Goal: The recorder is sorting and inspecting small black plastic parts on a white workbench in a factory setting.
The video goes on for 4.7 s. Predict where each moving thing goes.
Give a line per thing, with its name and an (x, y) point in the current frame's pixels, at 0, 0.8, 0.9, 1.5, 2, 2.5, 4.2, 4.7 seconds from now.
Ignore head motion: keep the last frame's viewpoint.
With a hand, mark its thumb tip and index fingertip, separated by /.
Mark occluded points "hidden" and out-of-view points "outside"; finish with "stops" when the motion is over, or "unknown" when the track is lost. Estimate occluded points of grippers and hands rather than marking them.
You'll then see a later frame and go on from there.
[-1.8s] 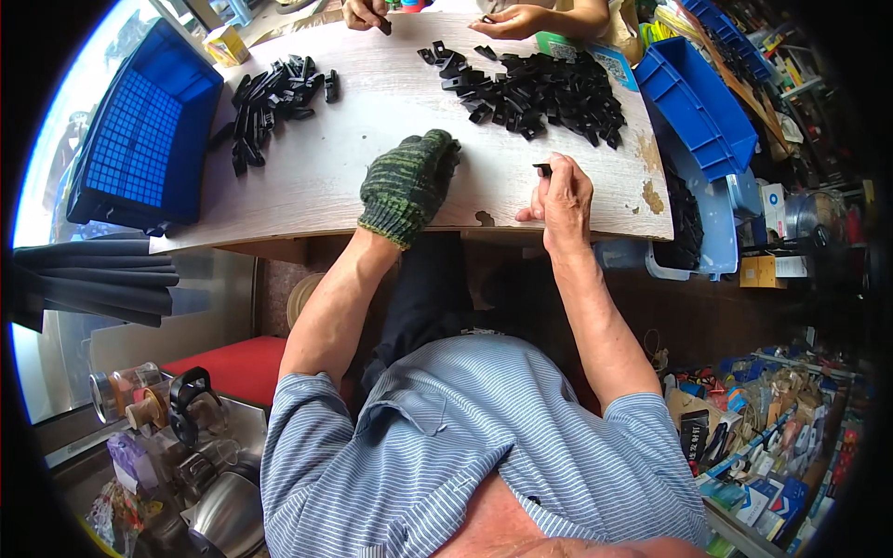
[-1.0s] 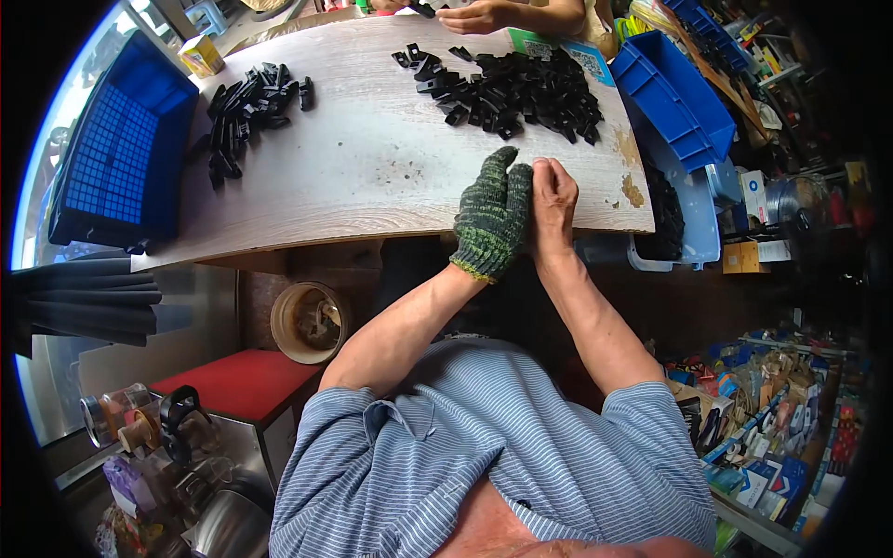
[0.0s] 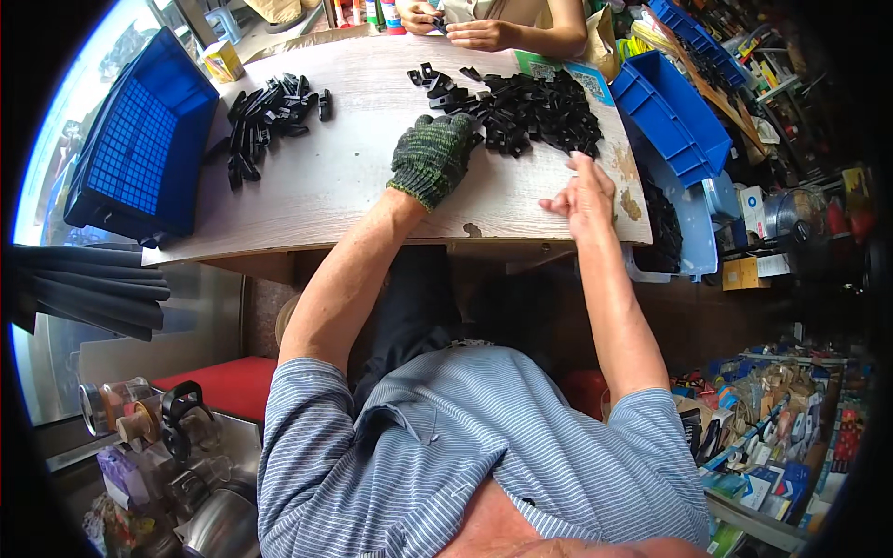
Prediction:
long black plastic clip body: (325, 105) (325, 105) (337, 110) (416, 153) (387, 142) (509, 180) hidden hidden
small black plastic cap: hidden (472, 147) (472, 147) (472, 147) (472, 147) (472, 147) (526, 182) (538, 180)
left hand: (473, 140)/(466, 131) (424, 126)/(422, 105) (363, 110)/(361, 91) (406, 160)/(413, 140) (384, 152)/(374, 152) (492, 184)/(492, 174) (516, 189)/(508, 157) (271, 175)/(272, 154)
right hand: (576, 151)/(566, 160) (511, 153)/(511, 178) (517, 152)/(517, 178) (519, 154)/(515, 172) (527, 155)/(512, 167) (532, 160)/(520, 176) (540, 165)/(524, 178) (549, 165)/(546, 199)

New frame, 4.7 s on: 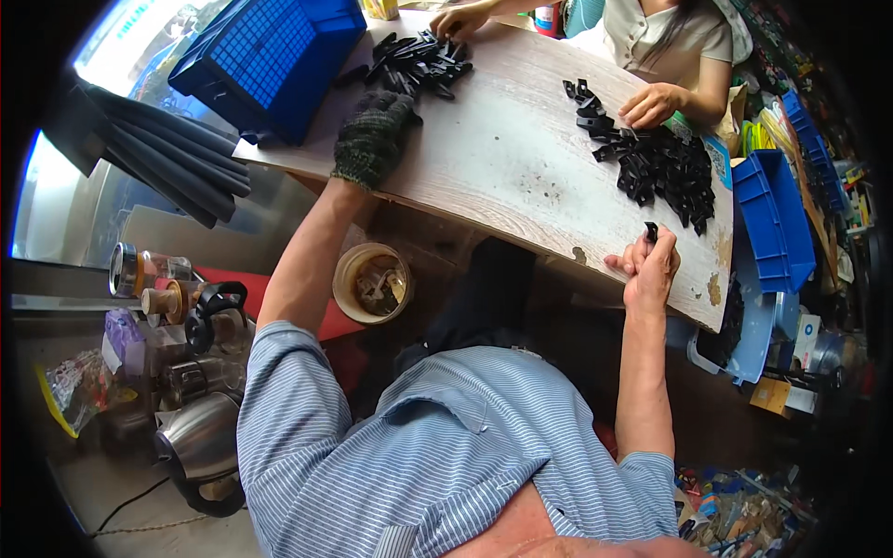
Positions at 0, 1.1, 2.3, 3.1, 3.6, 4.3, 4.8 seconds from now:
small black plastic cap: (650, 232) (646, 229) (639, 233) (634, 244) (638, 240) (682, 242) hidden
long black plastic clip body: (413, 120) (600, 204) (630, 237) (625, 249) (628, 242) (672, 236) hidden
left hand: (400, 122)/(408, 103) (589, 207)/(592, 194) (628, 239)/(635, 224) (613, 245)/(615, 238) (622, 235)/(625, 226) (612, 163)/(611, 155) (597, 170)/(599, 167)
right hand: (663, 222)/(649, 252) (659, 227)/(644, 242) (654, 228)/(642, 243) (648, 229)/(637, 245) (651, 232)/(637, 243) (694, 236)/(678, 252) (719, 240)/(708, 243)

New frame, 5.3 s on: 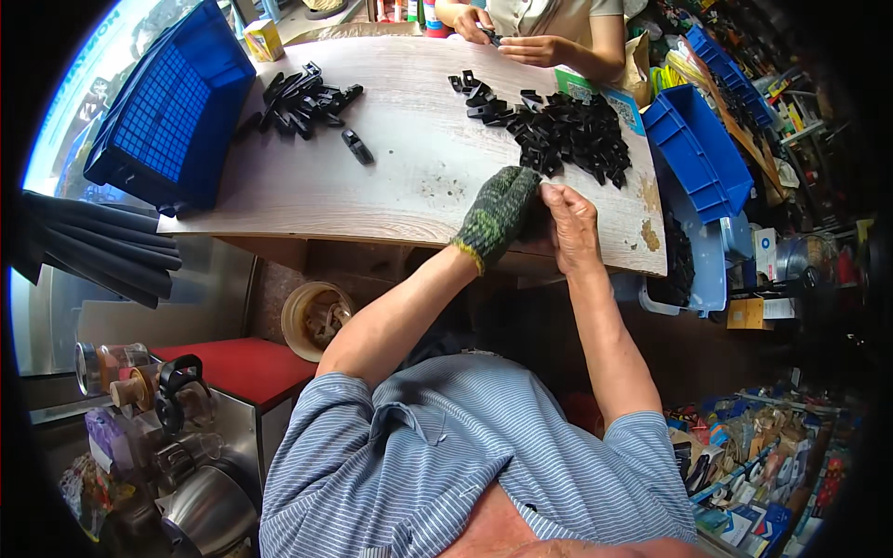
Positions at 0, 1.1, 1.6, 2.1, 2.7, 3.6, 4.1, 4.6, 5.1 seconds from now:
long black plastic clip body: (357, 146) (378, 139) (533, 211) (538, 215) (538, 213) (551, 211) hidden hidden hidden
small black plastic cap: hidden (540, 200) (548, 201) (547, 205) (550, 205) (558, 207) hidden hidden hidden
left hand: (545, 193)/(539, 185) (385, 141)/(366, 140) (516, 211)/(519, 204) (524, 212)/(528, 198) (519, 208)/(519, 190) (543, 207)/(543, 188) (523, 167)/(523, 161) (548, 193)/(549, 165) (538, 203)/(533, 196)
right hand: (541, 191)/(532, 195) (553, 185)/(540, 204) (564, 186)/(552, 212) (562, 192)/(551, 214) (563, 190)/(555, 212) (568, 195)/(564, 217) (685, 211)/(673, 217) (556, 181)/(548, 198) (550, 180)/(538, 198)

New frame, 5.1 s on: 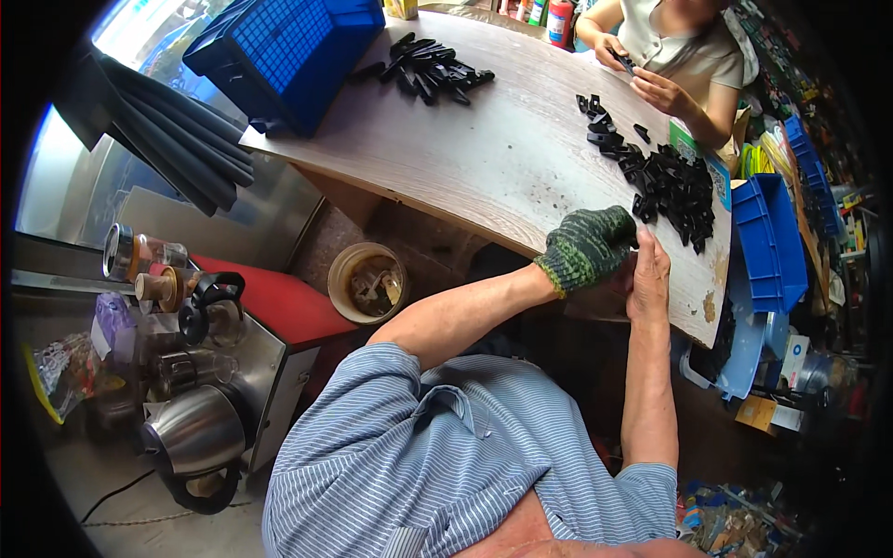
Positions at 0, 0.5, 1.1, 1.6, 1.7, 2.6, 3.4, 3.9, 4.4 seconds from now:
long black plastic clip body: hidden hidden hidden (462, 128) (460, 128) (569, 223) (616, 247) (613, 253) (623, 255)
long black plastic clip body: hidden hidden (482, 129) (512, 156) stops
long black plastic clip body: hidden hidden (468, 125) (490, 144) stops
left hand: (627, 242)/(624, 235) (453, 91)/(442, 69) (449, 132)/(462, 114) (455, 131)/(455, 117) (452, 129)/(448, 119) (560, 224)/(569, 213) (598, 242)/(598, 233) (607, 246)/(611, 237) (615, 248)/(624, 231)
right hand: (644, 225)/(627, 238) (636, 231)/(623, 257) (638, 233)/(625, 258) (638, 233)/(624, 259) (639, 233)/(625, 260) (641, 240)/(626, 249) (648, 242)/(630, 246) (636, 244)/(625, 255) (639, 246)/(630, 262)

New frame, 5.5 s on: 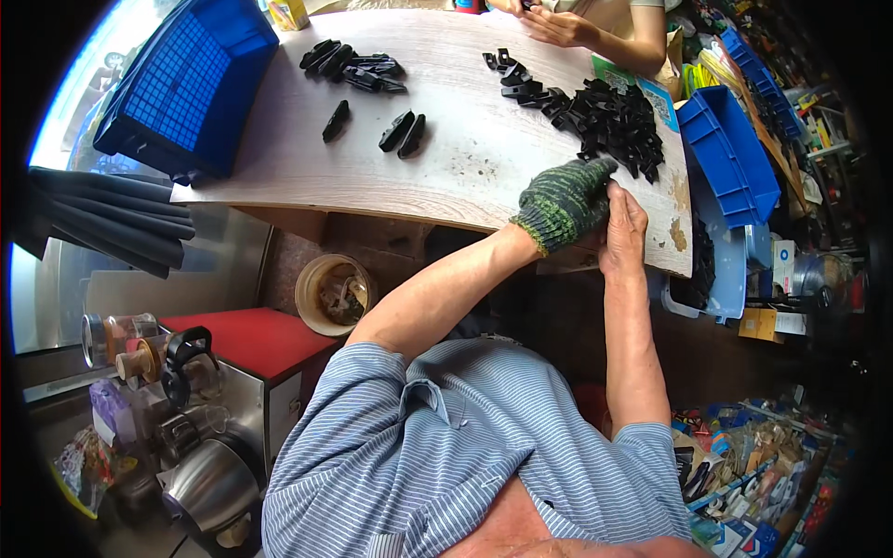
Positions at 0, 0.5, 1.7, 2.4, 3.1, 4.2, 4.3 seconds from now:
long black plastic clip body: (412, 135) hidden (522, 175) (592, 208) hidden hidden hidden
left hand: (605, 190)/(605, 161) (457, 145)/(444, 125) (498, 174)/(501, 159) (576, 201)/(574, 192) (593, 218)/(597, 198) (444, 132)/(441, 116) (451, 133)/(449, 117)
right hand: (614, 180)/(600, 187) (616, 188)/(601, 211) (615, 189)/(598, 206) (612, 196)/(594, 203) (616, 197)/(609, 218) (587, 161)/(593, 161) (589, 162)/(595, 163)

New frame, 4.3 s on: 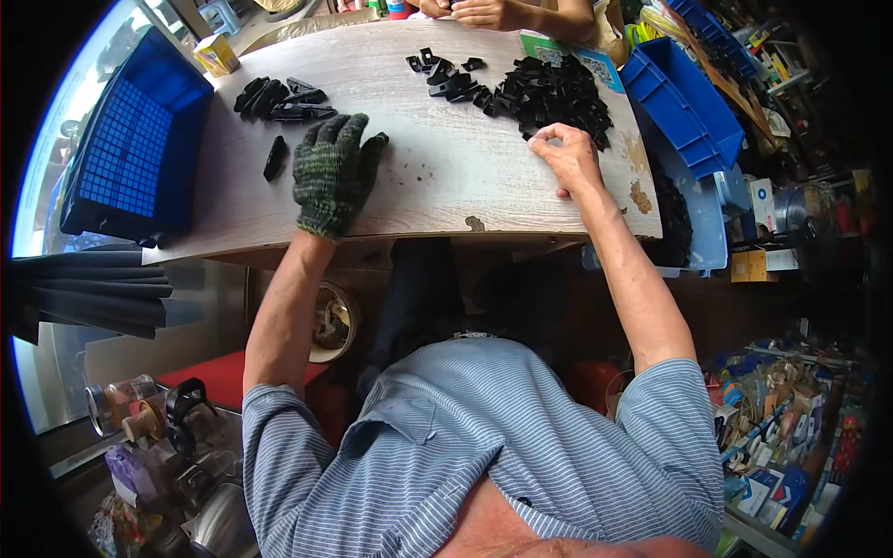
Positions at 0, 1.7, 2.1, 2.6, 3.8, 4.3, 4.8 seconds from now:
long black plastic clip body: (275, 158) (275, 158) (275, 158) (274, 146) (357, 156) stops
small black plastic cap: (532, 134) (529, 174) hidden hidden hidden hidden hidden
left hand: (382, 146)/(377, 131) (512, 193)/(510, 178) (529, 187)/(521, 160) (281, 158)/(271, 160) (520, 173)/(522, 149) (541, 162)/(540, 145) (550, 169)/(543, 140)
right hand: (531, 143)/(538, 142) (543, 162)/(531, 176) (540, 166)/(539, 186) (681, 159)/(671, 166) (567, 147)/(568, 154) (548, 155)/(546, 162) (558, 153)/(538, 157)

